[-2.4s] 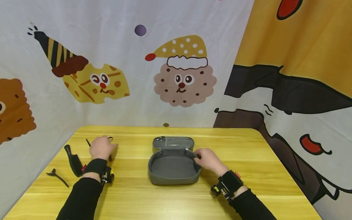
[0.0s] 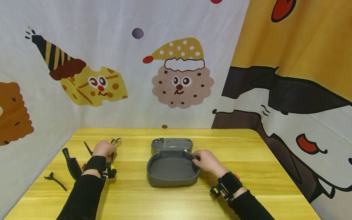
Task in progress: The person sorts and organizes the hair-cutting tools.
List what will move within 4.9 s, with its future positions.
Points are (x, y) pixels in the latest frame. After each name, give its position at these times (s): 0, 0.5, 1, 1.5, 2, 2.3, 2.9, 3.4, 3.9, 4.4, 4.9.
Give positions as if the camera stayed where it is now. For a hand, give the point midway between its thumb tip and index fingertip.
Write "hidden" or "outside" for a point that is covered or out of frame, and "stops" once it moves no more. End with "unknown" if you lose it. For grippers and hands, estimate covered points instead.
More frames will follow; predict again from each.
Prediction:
silver hair scissors: (114, 149) (121, 141) (132, 131) (141, 130) (154, 131) (159, 133) (163, 135) (164, 136) (167, 137) (173, 139) (170, 146)
left hand: (113, 154) (122, 143) (133, 133) (143, 133) (155, 135) (161, 136) (165, 138) (167, 140) (167, 139) (159, 140) (159, 136)
right hand: (194, 161) (193, 162) (191, 150) (179, 148) (167, 151) (166, 151) (169, 151) (171, 151) (174, 151) (181, 152) (181, 157)

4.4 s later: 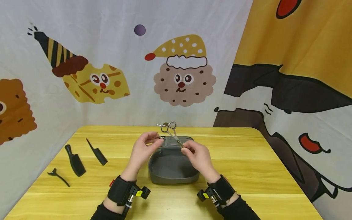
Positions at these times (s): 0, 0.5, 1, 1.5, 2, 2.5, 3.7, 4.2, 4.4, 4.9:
silver hair scissors: (175, 137) (172, 144) (170, 149) (169, 151) (169, 155) (169, 155) (156, 152) (153, 150) (152, 150) (150, 150)
left hand: (161, 138) (161, 134) (163, 141) (162, 146) (162, 151) (161, 152) (147, 149) (143, 149) (142, 148) (139, 148)
right hand: (183, 150) (183, 155) (182, 158) (182, 159) (182, 161) (182, 160) (193, 142) stops

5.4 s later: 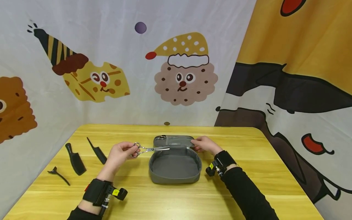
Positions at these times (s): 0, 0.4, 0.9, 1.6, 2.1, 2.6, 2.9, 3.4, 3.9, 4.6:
silver hair scissors: (149, 149) (148, 148) (144, 144) (144, 144) (146, 144) (150, 142) (153, 141) (156, 142) (161, 143) (164, 143)
left hand: (138, 148) (137, 146) (133, 144) (134, 143) (136, 143) (141, 141) (142, 140) (147, 142) (151, 143) (153, 144)
right hand: (193, 143) (192, 143) (194, 137) stops

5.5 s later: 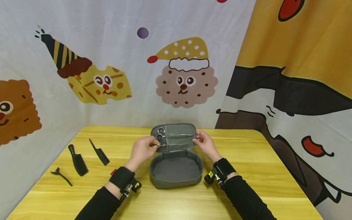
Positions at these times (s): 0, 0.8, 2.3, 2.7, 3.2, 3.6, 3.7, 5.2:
left hand: (158, 146) (164, 143) (160, 141) (153, 138) (157, 146) stops

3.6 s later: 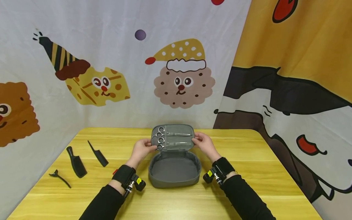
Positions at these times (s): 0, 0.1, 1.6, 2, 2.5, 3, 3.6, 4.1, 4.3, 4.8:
left hand: (156, 145) (156, 145) (156, 146) (158, 147) (157, 146) (156, 146) (140, 144) (120, 142) (111, 144) (101, 153)
right hand: (193, 138) (193, 138) (194, 142) (194, 143) (193, 144) (193, 144) (197, 143) (196, 142) (194, 143) (187, 151)

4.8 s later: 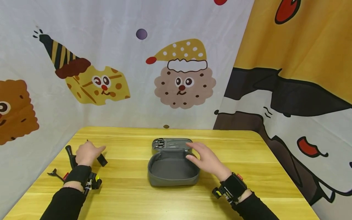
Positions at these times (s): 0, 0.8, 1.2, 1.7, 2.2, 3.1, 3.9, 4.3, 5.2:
black rat-tail comb: (100, 157) (100, 157) (99, 154) (104, 151) (106, 147) (125, 132) (153, 130) (160, 133) (180, 140)
left hand: (100, 153) (101, 156) (101, 156) (99, 156) (100, 155) (116, 146) (145, 143) (153, 146) (168, 150)
right hand: (187, 151) (179, 182) (179, 187) (180, 188) (180, 189) (180, 188) (180, 188) (177, 174) (189, 133)

